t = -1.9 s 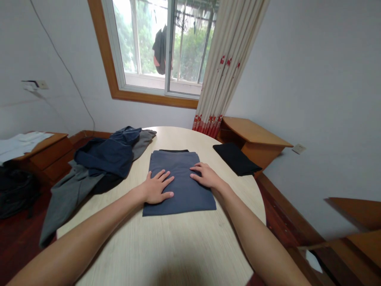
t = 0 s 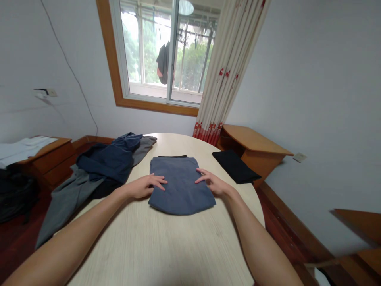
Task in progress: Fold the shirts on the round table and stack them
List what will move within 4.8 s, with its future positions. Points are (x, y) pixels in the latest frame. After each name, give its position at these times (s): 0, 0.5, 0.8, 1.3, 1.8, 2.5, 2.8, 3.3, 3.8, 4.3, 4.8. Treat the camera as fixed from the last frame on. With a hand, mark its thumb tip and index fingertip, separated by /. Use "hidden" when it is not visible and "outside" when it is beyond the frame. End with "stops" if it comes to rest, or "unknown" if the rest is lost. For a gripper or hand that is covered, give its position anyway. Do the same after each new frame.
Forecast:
grey-blue folded shirt: (180, 185) (174, 167) (174, 169) (174, 181) (175, 180) (174, 179) (174, 177) (174, 176) (174, 176) (177, 178) (163, 199)
left hand: (158, 191)/(166, 193) (154, 163)/(152, 166) (156, 178)/(155, 166) (152, 189)/(154, 178) (158, 167)/(149, 172) (155, 165)/(152, 167) (153, 162)/(149, 165) (176, 181)/(177, 173) (167, 176)/(163, 167) (175, 194)/(176, 178) (160, 173)/(162, 169)
right hand: (199, 188)/(196, 184) (196, 166)/(195, 165) (196, 172)/(198, 165) (197, 182)/(199, 179) (195, 171)/(201, 176) (194, 172)/(192, 165) (196, 170)/(196, 163) (177, 178)/(174, 167) (184, 175)/(189, 166) (191, 173)/(190, 168) (172, 200)/(169, 201)

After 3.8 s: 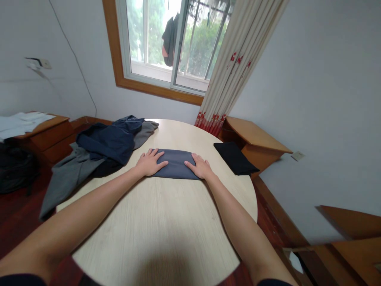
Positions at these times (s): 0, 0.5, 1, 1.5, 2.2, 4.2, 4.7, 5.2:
grey-blue folded shirt: (175, 164) (178, 164) (163, 182) (161, 183) (160, 193) (230, 155) (240, 158) (240, 158)
left hand: (168, 162)/(164, 152) (175, 179)/(177, 164) (161, 158)/(163, 154) (189, 205)/(191, 185) (169, 165)/(166, 165) (173, 167)/(173, 166) (163, 159)/(163, 163) (134, 146)/(131, 137)
right hand: (184, 162)/(190, 154) (191, 160)/(191, 156) (172, 184)/(169, 185) (183, 165)/(184, 159) (181, 175)/(181, 170) (227, 146)/(230, 145) (187, 162)/(188, 157) (192, 166)/(191, 161)

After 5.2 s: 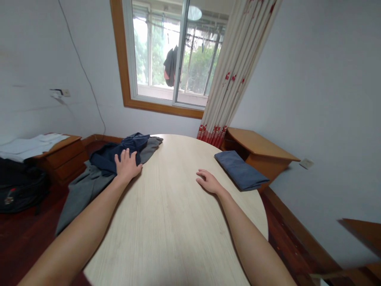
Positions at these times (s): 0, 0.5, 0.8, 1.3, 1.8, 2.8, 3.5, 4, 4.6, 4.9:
navy collared shirt: (117, 155) (139, 154) (164, 181) (164, 181) (154, 198) (186, 201) (183, 209) (167, 228) stops
left hand: (142, 162)/(139, 153) (161, 167)/(167, 164) (181, 183)/(182, 177) (160, 173)/(160, 169) (150, 162)/(154, 159) (166, 175)/(167, 173) (173, 186)/(173, 188) (146, 160)/(146, 171) (165, 190)/(164, 183) (172, 180)/(173, 181)
right hand: (197, 179)/(196, 174) (197, 179)/(195, 174) (196, 179)/(195, 174) (177, 191)/(175, 177) (181, 214)/(165, 200) unknown

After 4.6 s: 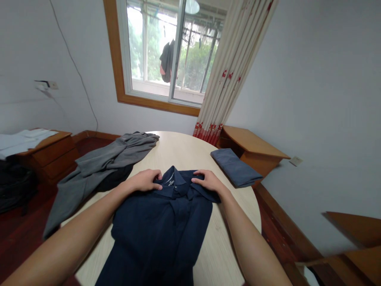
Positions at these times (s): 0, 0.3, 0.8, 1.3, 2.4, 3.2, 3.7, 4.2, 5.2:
navy collared shirt: (162, 226) (162, 225) (163, 226) (163, 227) (164, 215) (167, 216) (167, 211) (165, 210) (174, 181)
left hand: (161, 187)/(160, 181) (168, 178)/(170, 179) (171, 182)/(177, 185) (177, 185)/(181, 185) (158, 166)/(157, 169) (154, 176)/(151, 175) (148, 150)/(147, 155) (140, 145)/(140, 146) (170, 165)/(168, 162)
right hand: (192, 179)/(192, 174) (192, 176)/(190, 161) (186, 181)/(184, 164) (189, 181)/(190, 179) (196, 169)/(197, 168) (214, 164)/(211, 161) (214, 166)/(211, 165) (212, 161)/(212, 159) (185, 169)/(187, 161)

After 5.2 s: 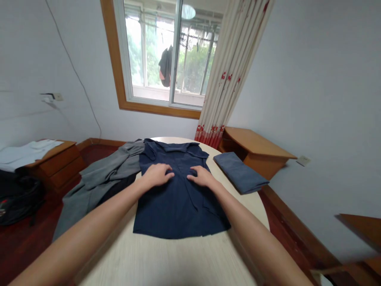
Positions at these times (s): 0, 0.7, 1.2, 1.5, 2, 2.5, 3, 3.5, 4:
navy collared shirt: (177, 191) (179, 193) (177, 194) (177, 198) (178, 206) (180, 232) stops
left hand: (173, 174)/(171, 171) (156, 238)/(160, 212) (142, 226)/(139, 222) (130, 218)/(128, 215) (118, 227)/(122, 230) (166, 237)/(166, 227) (168, 192)/(163, 182) (152, 189)/(147, 180) (149, 198)/(142, 186)
right hand: (188, 176)/(190, 168) (223, 203)/(221, 201) (223, 207)/(222, 202) (231, 208)/(235, 207) (239, 224)/(238, 222) (213, 215)/(210, 202) (189, 191)/(194, 181) (215, 190)/(220, 183) (220, 199)/(224, 190)

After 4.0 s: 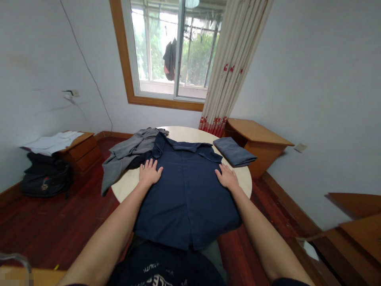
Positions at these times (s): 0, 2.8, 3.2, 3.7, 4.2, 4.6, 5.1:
navy collared shirt: (186, 189) (182, 183) (181, 183) (182, 175) (181, 179) stops
left hand: (161, 168)/(156, 161) (145, 137)/(143, 130) (171, 147)/(176, 142) (175, 131)/(173, 129) (183, 147)/(181, 144) (178, 146)/(174, 143) (180, 144)/(178, 140)
right hand: (217, 170)/(220, 165) (231, 150)/(236, 145) (224, 146)/(226, 143) (234, 147)/(235, 142) (200, 145)/(202, 141) (196, 149)/(199, 146) (189, 143)/(193, 141)

